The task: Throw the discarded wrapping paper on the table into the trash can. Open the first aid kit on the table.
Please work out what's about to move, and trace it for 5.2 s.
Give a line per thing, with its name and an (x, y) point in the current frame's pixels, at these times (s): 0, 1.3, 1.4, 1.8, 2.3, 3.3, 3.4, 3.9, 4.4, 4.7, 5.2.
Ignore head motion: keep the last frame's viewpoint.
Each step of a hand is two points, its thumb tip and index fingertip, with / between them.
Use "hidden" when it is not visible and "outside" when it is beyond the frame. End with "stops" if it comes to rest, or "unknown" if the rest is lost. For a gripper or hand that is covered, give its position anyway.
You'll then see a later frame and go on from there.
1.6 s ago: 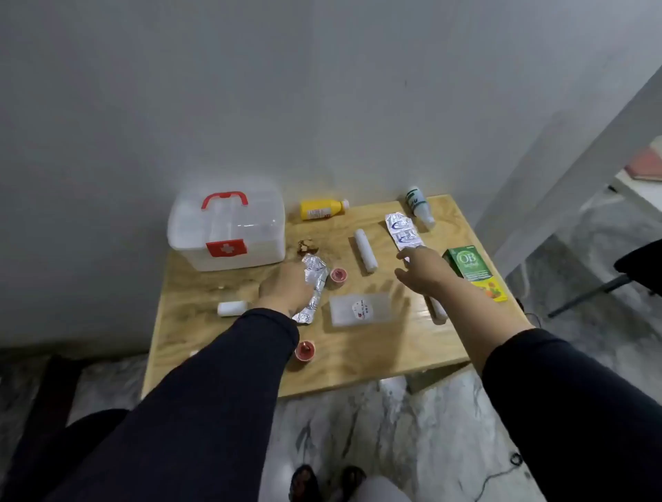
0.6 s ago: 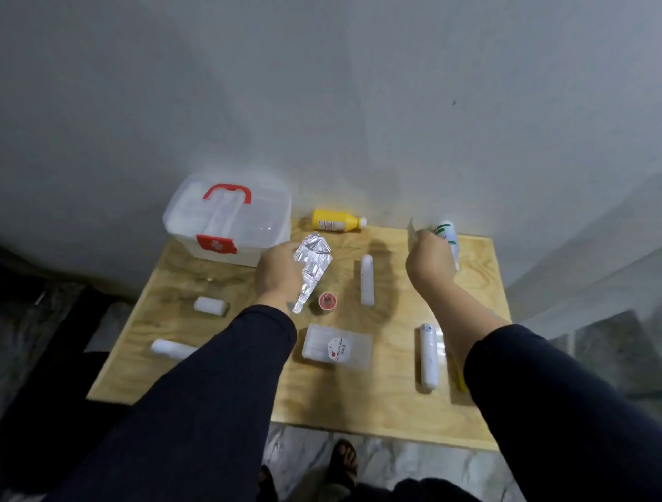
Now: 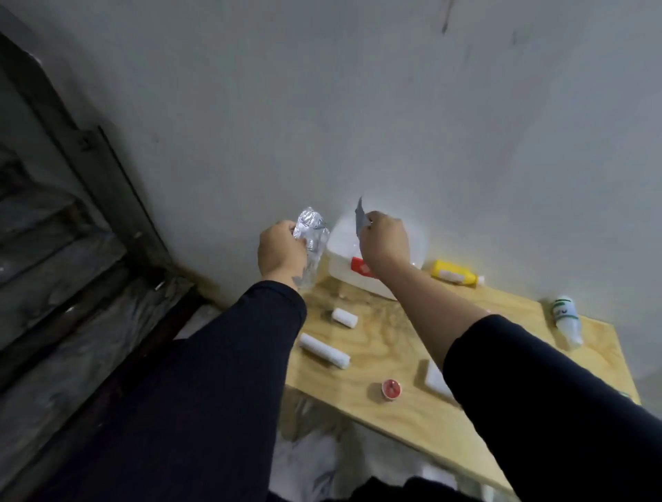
crumpled silver foil wrapper: (310, 238) (134, 386) (133, 383) hidden hidden hidden hidden hidden hidden hidden hidden
left hand: (296, 239)/(302, 235) (120, 379)/(116, 381) (120, 370)/(113, 365) (151, 306)/(154, 297) (298, 255)/(308, 229) (341, 255)/(359, 225) (340, 255)/(358, 225) (351, 234)/(363, 205) (363, 190)/(363, 185) (365, 177)/(370, 172) (396, 232)/(410, 223)
right hand: (366, 218)/(363, 236) (153, 356)/(164, 347) (152, 350)/(162, 343) (176, 301)/(185, 291) (333, 258)/(341, 236) (360, 283)/(368, 252) (365, 284)/(366, 256) (371, 256)/(369, 234) (374, 275)/(394, 261) (371, 274)/(391, 260) (417, 280)/(430, 268)

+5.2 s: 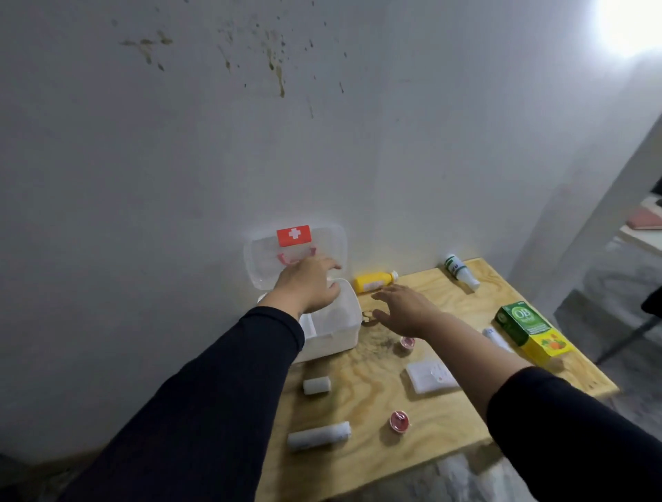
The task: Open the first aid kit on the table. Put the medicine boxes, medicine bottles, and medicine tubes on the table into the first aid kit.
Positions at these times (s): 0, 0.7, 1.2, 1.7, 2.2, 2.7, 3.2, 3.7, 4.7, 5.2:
green and yellow medicine box: (533, 332) (533, 332) (540, 329) (483, 279) (372, 284) (327, 307) (321, 317) (324, 324) stops
clear plastic case with round label: (433, 376) (433, 376) (433, 376) (433, 376) (433, 376) (433, 376) (433, 376) (433, 376) (387, 305) (326, 304)
left hand: (336, 280)/(339, 265) (508, 337)/(494, 327) (521, 335)/(510, 328) (459, 304)/(451, 296) (340, 321)/(322, 301) (311, 338)/(286, 312) (307, 335)/(282, 305) stops
right hand: (372, 311)/(372, 293) (567, 366)/(571, 347) (548, 352)/(564, 340) (511, 298)/(511, 269) (388, 290)/(389, 252) (338, 308)/(338, 285) (323, 314)/(327, 295) (399, 331)/(394, 307) (395, 319)/(390, 290) (334, 308)/(335, 298)

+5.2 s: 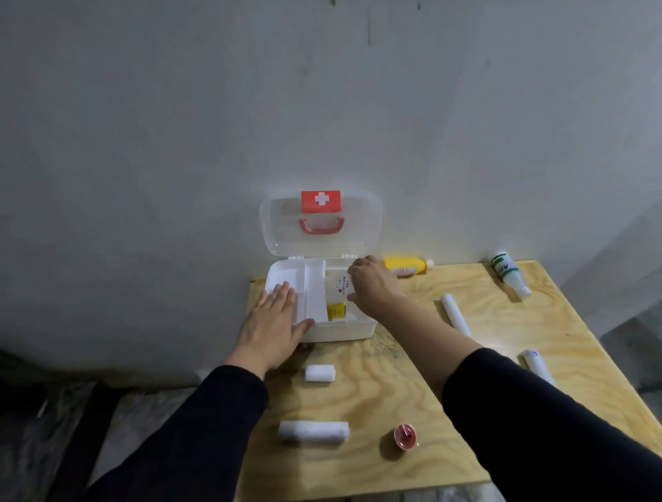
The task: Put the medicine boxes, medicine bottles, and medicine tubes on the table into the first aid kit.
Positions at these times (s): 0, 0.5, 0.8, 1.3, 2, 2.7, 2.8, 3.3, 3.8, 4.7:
yellow bottle with white cap: (407, 266) (407, 266) (407, 266) (404, 265) (409, 264) (360, 281) (358, 284) (356, 278) stops
left hand: (310, 314)/(291, 282) (312, 312)/(291, 281) (316, 308)/(294, 274) (321, 301)/(297, 269) (323, 301)/(300, 269) (322, 302)/(300, 271) (321, 302)/(299, 272) (366, 256)/(357, 250) (485, 274)/(472, 268) (498, 276)/(479, 271)
right hand: (351, 291)/(354, 279) (328, 299)/(328, 275) (356, 273)/(356, 257) (427, 261)/(426, 276) (421, 236)/(426, 233) (360, 263)/(357, 251) (361, 270)/(358, 258) (395, 273)/(396, 263) (518, 281)/(516, 272) (526, 252)/(524, 237)

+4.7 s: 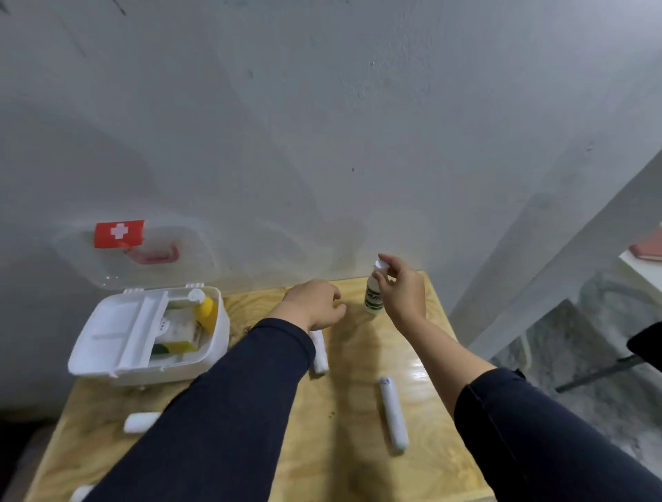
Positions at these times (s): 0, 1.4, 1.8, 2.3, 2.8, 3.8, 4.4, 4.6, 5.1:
white bottle with green label: (376, 288) (194, 333) stops
long white roll with blue print: (393, 413) (393, 413) (392, 412) (392, 410) (322, 378) (151, 297) (158, 338) (159, 341) (162, 349)
long white roll: (319, 351) (319, 351) (319, 351) (319, 351) (317, 345) (143, 303) (155, 336) stops
long white gauze roll: (83, 494) (83, 494) (83, 494) (83, 494) (83, 494) (83, 494) (83, 494) (83, 494) (97, 487)
short white gauze roll: (142, 422) (142, 422) (142, 422) (142, 422) (142, 422) (142, 422) (142, 422) (142, 422) (137, 442)
left hand: (345, 301)/(338, 293) (157, 352)/(154, 319) (216, 324)/(230, 309) (307, 359)/(317, 357) (293, 344)/(290, 357) (132, 355)/(137, 324) (108, 369)/(112, 366) (105, 369)/(107, 341) (100, 372)/(102, 343)
right hand: (379, 272)/(380, 255) (186, 325)/(195, 301) (267, 356)/(283, 337) (384, 389)/(376, 382) (310, 329)/(330, 336) (121, 306)/(149, 287) (137, 354)/(160, 318) (107, 375)/(115, 356) (94, 493)/(120, 461)

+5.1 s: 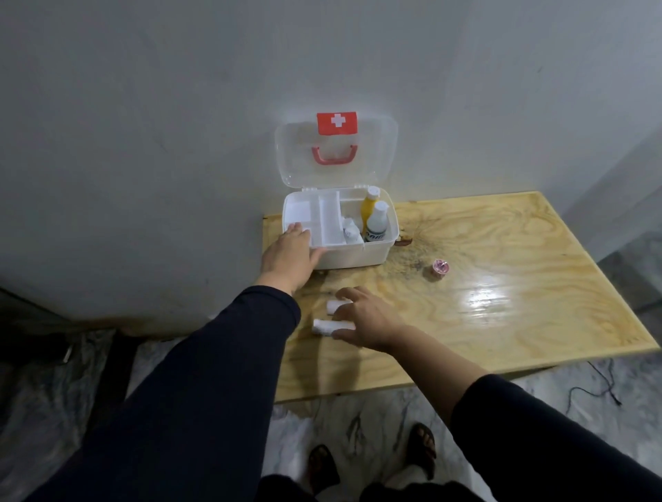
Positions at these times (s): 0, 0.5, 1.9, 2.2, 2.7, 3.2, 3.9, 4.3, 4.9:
long white gauze roll: (334, 327) (342, 241) hidden (330, 222) stops
short white gauze roll: (338, 306) (355, 239) hidden (294, 232) (294, 232) (294, 232) (294, 232) hidden hidden
small cup with red lid: (440, 268) (440, 268) (440, 268) (440, 268) (426, 276) (391, 257) (339, 230) (307, 204) (306, 211)
small cup with red lid: (418, 340) (418, 340) (418, 340) (418, 340) (418, 340) (413, 343) (357, 234) (309, 200) (311, 198)
left hand: (322, 243)/(306, 226) (318, 241)/(285, 211) (359, 223)/(355, 235) (392, 248)/(387, 259) (393, 308)/(387, 311) (400, 339)/(389, 332) (325, 277)/(307, 262) (324, 237)/(292, 202) (327, 243)/(295, 200)
right hand: (330, 331)/(333, 317) (340, 244)/(350, 245) (409, 217)/(404, 219) (442, 251)/(432, 247) (434, 284)/(423, 276) (420, 345)/(400, 340) (353, 234)/(340, 228) (306, 196)/(297, 188) (298, 205)/(299, 194)

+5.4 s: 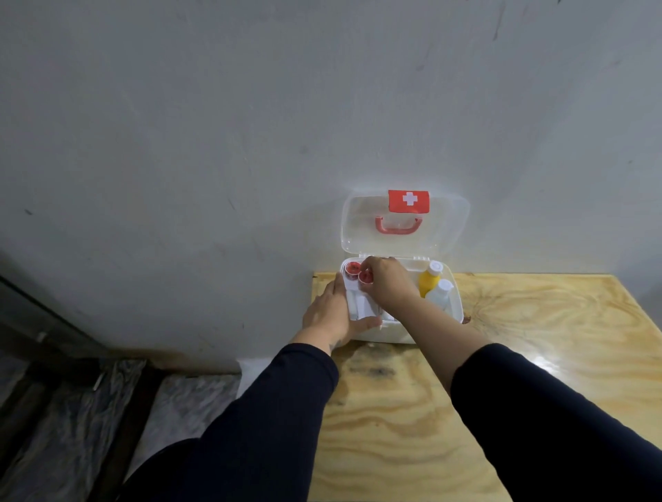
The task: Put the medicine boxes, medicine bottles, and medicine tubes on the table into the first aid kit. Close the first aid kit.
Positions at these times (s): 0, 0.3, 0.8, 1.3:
first aid kit with clear lid and red latch: (403, 272) (403, 272) (399, 275) (399, 301)
left hand: (383, 320)/(352, 273) (382, 318)/(351, 273) (392, 313)/(358, 277) (383, 245)/(352, 230)
right hand: (367, 280)/(364, 270) (367, 278)/(368, 261) (422, 216)/(425, 182) (435, 295)/(429, 271)

